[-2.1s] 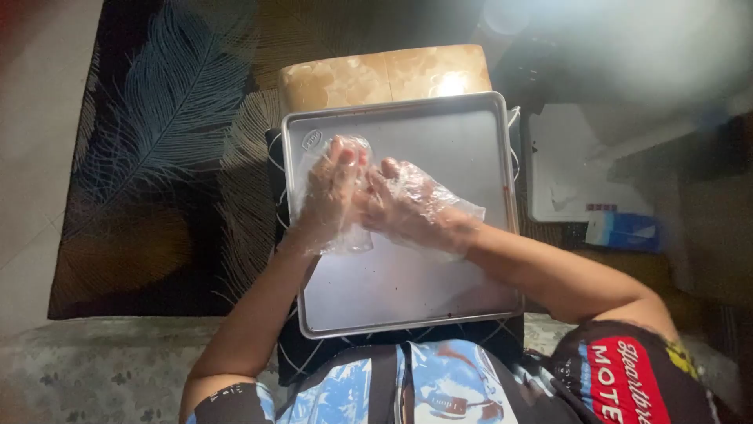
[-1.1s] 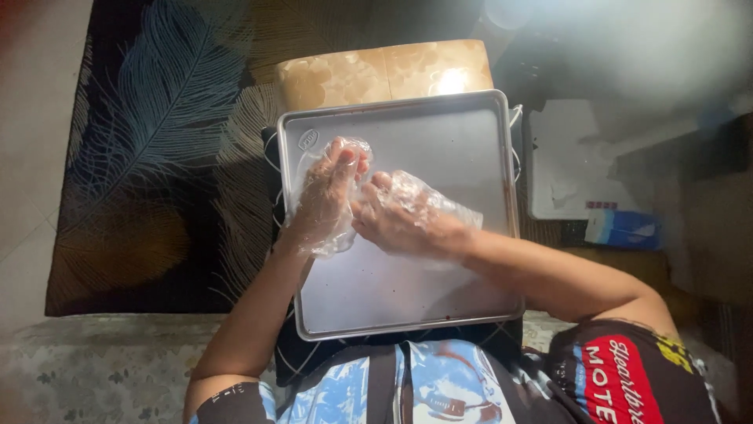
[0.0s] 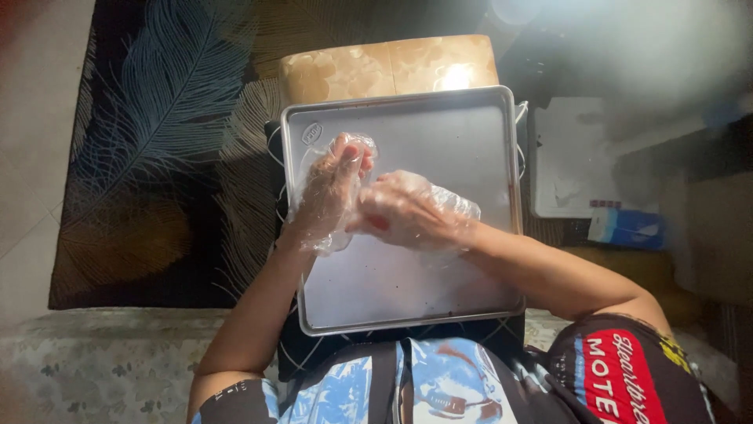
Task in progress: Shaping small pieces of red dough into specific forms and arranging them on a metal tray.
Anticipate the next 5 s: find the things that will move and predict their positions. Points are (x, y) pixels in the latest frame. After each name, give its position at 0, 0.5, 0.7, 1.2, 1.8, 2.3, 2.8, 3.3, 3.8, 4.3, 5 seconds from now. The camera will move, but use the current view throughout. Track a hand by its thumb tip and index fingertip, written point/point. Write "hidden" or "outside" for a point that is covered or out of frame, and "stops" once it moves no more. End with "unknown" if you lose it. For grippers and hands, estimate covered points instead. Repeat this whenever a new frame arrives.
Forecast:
red dough piece: (376, 220) (376, 210) (376, 206) (375, 195) (371, 227) (377, 225) (384, 222) (381, 206) (378, 189) hidden hidden
right hand: (347, 224)/(368, 219) (353, 248)/(355, 233) (353, 235)/(349, 223) (355, 252)/(375, 214) (353, 234)/(359, 218) (361, 239)/(375, 226) (347, 241)/(377, 218) (350, 246)/(365, 224) (354, 252)/(363, 198) (345, 227)/(351, 208) (377, 238)/(375, 227)

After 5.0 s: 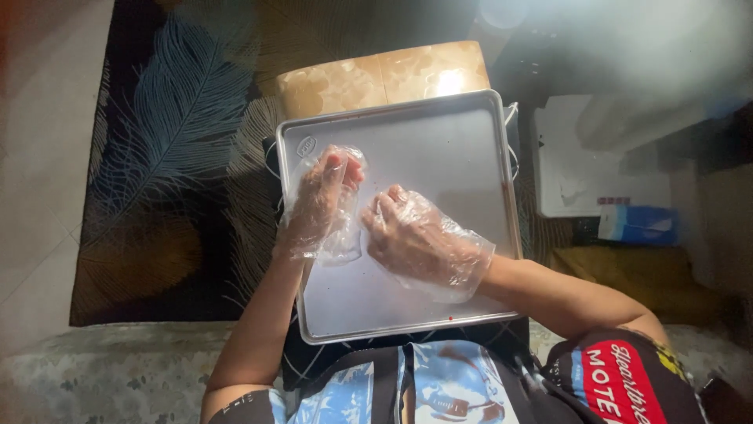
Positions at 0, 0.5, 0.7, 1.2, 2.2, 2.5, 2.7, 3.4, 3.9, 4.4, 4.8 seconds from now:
right hand: (371, 244)/(369, 234) (344, 243)/(365, 234) (344, 252)/(365, 223) (363, 218)/(370, 218) (349, 238)/(343, 230) (357, 229)/(347, 221) (383, 220)/(369, 224) (348, 240)/(366, 224) (349, 245)/(359, 230) (351, 259)/(351, 227) (360, 231)/(366, 223)

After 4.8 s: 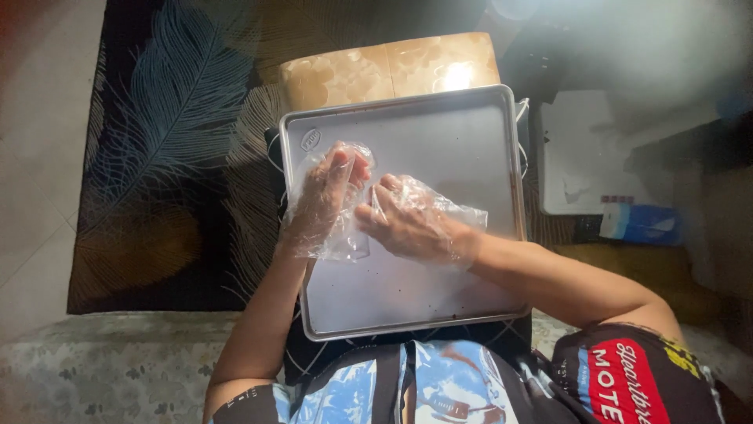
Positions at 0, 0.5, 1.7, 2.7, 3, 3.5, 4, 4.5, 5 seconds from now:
red dough piece: (381, 225) (385, 226) (373, 204) hidden hidden (402, 223) (392, 233) (381, 243) hidden
right hand: (364, 228)/(370, 219) (361, 253)/(375, 236) (349, 255)/(355, 208) (348, 247)/(337, 238) (346, 248)/(347, 246) (378, 233)/(368, 227) (353, 233)/(363, 219) (353, 261)/(362, 227) (351, 241)/(367, 234)

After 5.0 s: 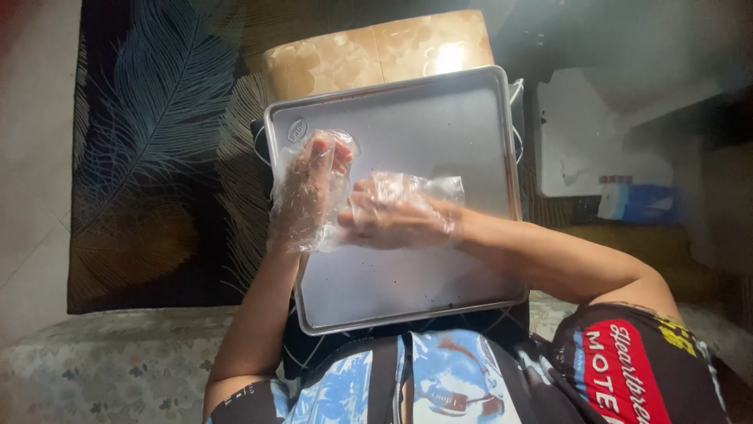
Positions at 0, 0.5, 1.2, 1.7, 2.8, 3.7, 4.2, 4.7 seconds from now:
red dough piece: hidden hidden hidden hidden (364, 243) (365, 223) (368, 223) (372, 222)
right hand: (342, 234)/(359, 225) (369, 216)/(362, 212) (338, 241)/(372, 214) (343, 227)/(354, 225) (347, 245)/(367, 245) (345, 227)/(368, 220) (356, 218)/(363, 217) (333, 222)/(368, 222)

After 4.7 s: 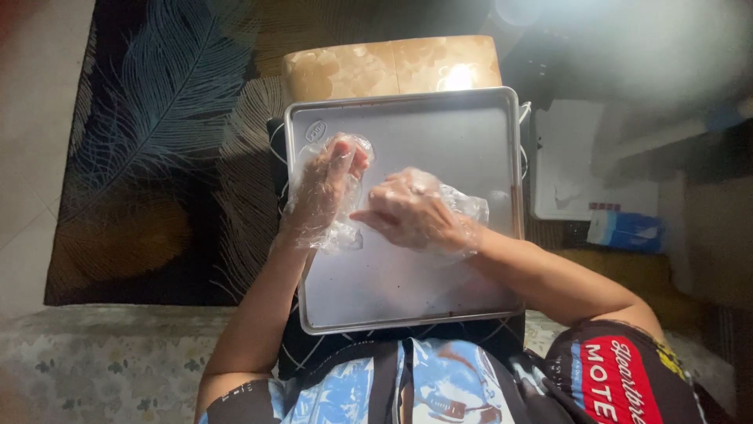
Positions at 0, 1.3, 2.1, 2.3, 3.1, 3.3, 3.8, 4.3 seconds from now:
red dough piece: (387, 219) (375, 188) (373, 200) (380, 206) (380, 226) (382, 226) (388, 226) hidden
left hand: (339, 138)/(364, 166) (343, 139)/(366, 169) (342, 146)/(365, 171) (340, 144)/(364, 171) (337, 146)/(362, 173) (344, 145)/(366, 171) (357, 149)/(365, 173) (339, 141)/(362, 171)
right hand: (350, 216)/(384, 219) (353, 248)/(367, 217) (356, 253)/(373, 225) (353, 242)/(374, 218) (348, 252)/(372, 227) (349, 250)/(369, 232) (359, 253)/(381, 235) (368, 216)/(379, 206)

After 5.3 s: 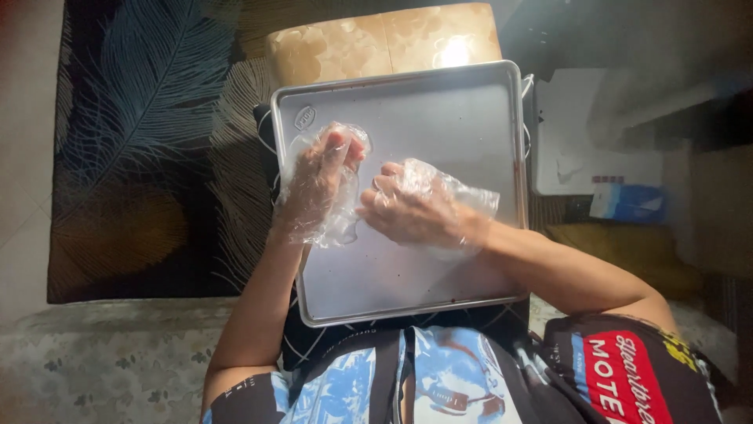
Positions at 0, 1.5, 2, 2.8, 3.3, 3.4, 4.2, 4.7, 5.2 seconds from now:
red dough piece: hidden (374, 164) (375, 212) (375, 215) (376, 217) (374, 218) (377, 226) stops
right hand: (365, 209)/(375, 210) (356, 210)/(353, 166) (357, 210)/(380, 209) (373, 203)/(392, 199) (364, 257)/(362, 224) (369, 235)/(361, 222) (375, 222)/(356, 212) (349, 231)/(368, 224) (344, 246)/(344, 200)

